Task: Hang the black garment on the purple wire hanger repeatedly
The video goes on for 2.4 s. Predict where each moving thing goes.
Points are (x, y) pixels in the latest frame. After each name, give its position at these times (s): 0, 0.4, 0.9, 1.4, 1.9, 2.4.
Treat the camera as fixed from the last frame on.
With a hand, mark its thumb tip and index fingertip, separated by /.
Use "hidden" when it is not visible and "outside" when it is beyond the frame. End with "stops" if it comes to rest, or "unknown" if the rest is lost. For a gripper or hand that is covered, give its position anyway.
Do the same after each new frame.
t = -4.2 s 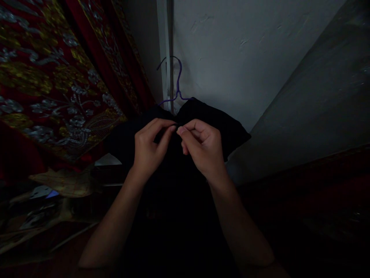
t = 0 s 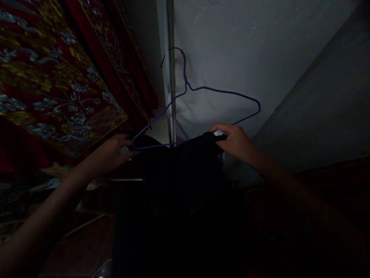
black garment: (179, 174) (176, 173) (171, 173) (184, 164) (195, 172) (197, 176)
purple wire hanger: (188, 90) (188, 90) (188, 90) (177, 89) (170, 88) (170, 90)
left hand: (139, 153)/(137, 152) (138, 162)/(138, 162) (146, 122)/(149, 116) (143, 115)/(149, 115) (136, 112)/(141, 110) (143, 114)/(149, 116)
right hand: (215, 142)/(208, 139) (214, 140)/(208, 134) (205, 148)/(193, 139) (246, 132)/(246, 118) (269, 129)/(255, 119) (223, 108)/(227, 120)

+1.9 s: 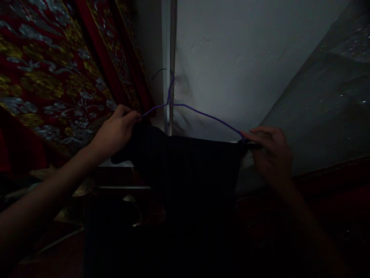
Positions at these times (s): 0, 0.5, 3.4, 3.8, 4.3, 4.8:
black garment: (188, 178) (189, 181) (182, 183) (128, 204) (165, 178) (169, 160)
purple wire hanger: (171, 104) (171, 106) (146, 116) (125, 160) (141, 112) (164, 89)
left hand: (137, 120)/(141, 119) (144, 122)/(148, 124) (140, 115)/(159, 116) (132, 174)/(136, 177) (113, 125)/(111, 112) (142, 160)/(140, 153)
right hand: (250, 142)/(239, 133) (213, 123)/(217, 132) (227, 174)/(211, 169) (188, 164)/(182, 155) (212, 122)/(208, 131) (233, 117)/(223, 120)

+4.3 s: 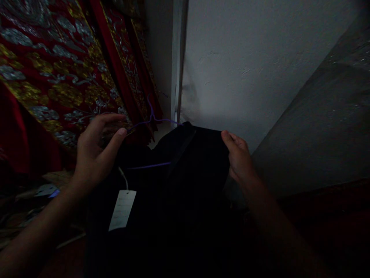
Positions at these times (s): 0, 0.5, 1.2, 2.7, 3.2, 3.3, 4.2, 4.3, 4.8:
black garment: (173, 185) (176, 167) (179, 177) (175, 177) (168, 173) (165, 174) (172, 171) stops
purple wire hanger: (153, 120) (175, 98) (175, 109) (174, 110) stops
left hand: (126, 131)/(125, 119) (149, 165)/(148, 158) (160, 170)/(161, 161) (147, 154)/(147, 145) (135, 173)/(132, 165) (140, 175)/(136, 168) (169, 200)/(165, 190) (172, 202)/(171, 194) (172, 196)/(174, 197)
right hand: (222, 130)/(216, 139) (242, 126)/(231, 128) (236, 137)/(227, 137) (230, 142)/(222, 141) (231, 140)/(230, 139) (224, 152)/(233, 146) (177, 192)/(176, 205) (176, 191)/(176, 205) (171, 197)/(169, 200)

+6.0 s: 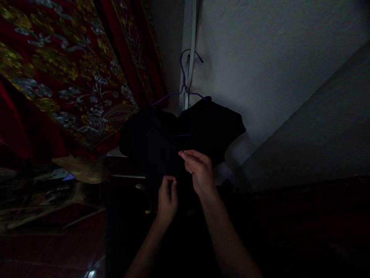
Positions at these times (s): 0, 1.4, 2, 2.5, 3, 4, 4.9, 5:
black garment: (176, 154) (186, 158) (176, 156) (169, 153) (182, 159) (186, 220) (181, 216) (182, 216)
left hand: (174, 181)/(176, 181) (189, 120)/(189, 121) (174, 120)/(174, 120) (125, 109)/(129, 112) (151, 166)/(153, 165) (201, 195)/(204, 198) (173, 213)/(173, 215) (170, 213)/(169, 214)
right hand: (182, 153)/(181, 153) (191, 126)/(189, 131) (184, 126)/(181, 135) (181, 141)/(182, 150) (195, 174)/(194, 183) (204, 168)/(189, 180) (196, 189)/(197, 183) (198, 194)/(197, 187)

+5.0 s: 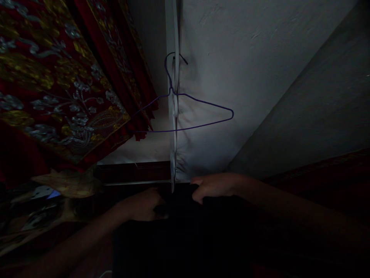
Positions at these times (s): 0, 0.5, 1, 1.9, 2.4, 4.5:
black garment: (182, 220) (174, 194) (174, 188) (159, 176) (172, 164) (189, 155)
purple wire hanger: (172, 93) (172, 93) (172, 93) (172, 93) (180, 90) (171, 91)
left hand: (170, 218)/(169, 219) (136, 198)/(133, 190) unknown
right hand: (196, 195)/(195, 188) (190, 148)/(180, 145) (205, 146)/(191, 139) (196, 143)/(195, 143) (221, 130)/(220, 111) (226, 119)/(207, 129)

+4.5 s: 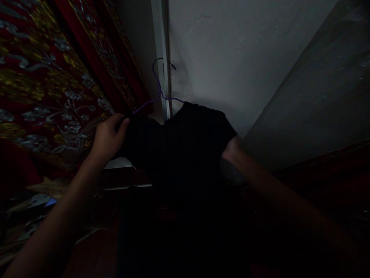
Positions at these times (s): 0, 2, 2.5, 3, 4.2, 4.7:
black garment: (182, 158) (179, 160) (175, 164) (168, 166) (175, 165) (175, 160)
purple wire hanger: (161, 97) (194, 90) (171, 95) (172, 98) stops
left hand: (128, 121)/(129, 120) (121, 144)/(140, 145) (150, 169)/(144, 164) (146, 190)/(141, 186) (174, 197)/(172, 188) (179, 185)/(179, 191)
right hand: (216, 121)/(200, 132) (203, 130)/(220, 100) (190, 135)/(199, 98) (207, 156)/(210, 146) (174, 187)/(178, 200) (178, 179)/(179, 192)

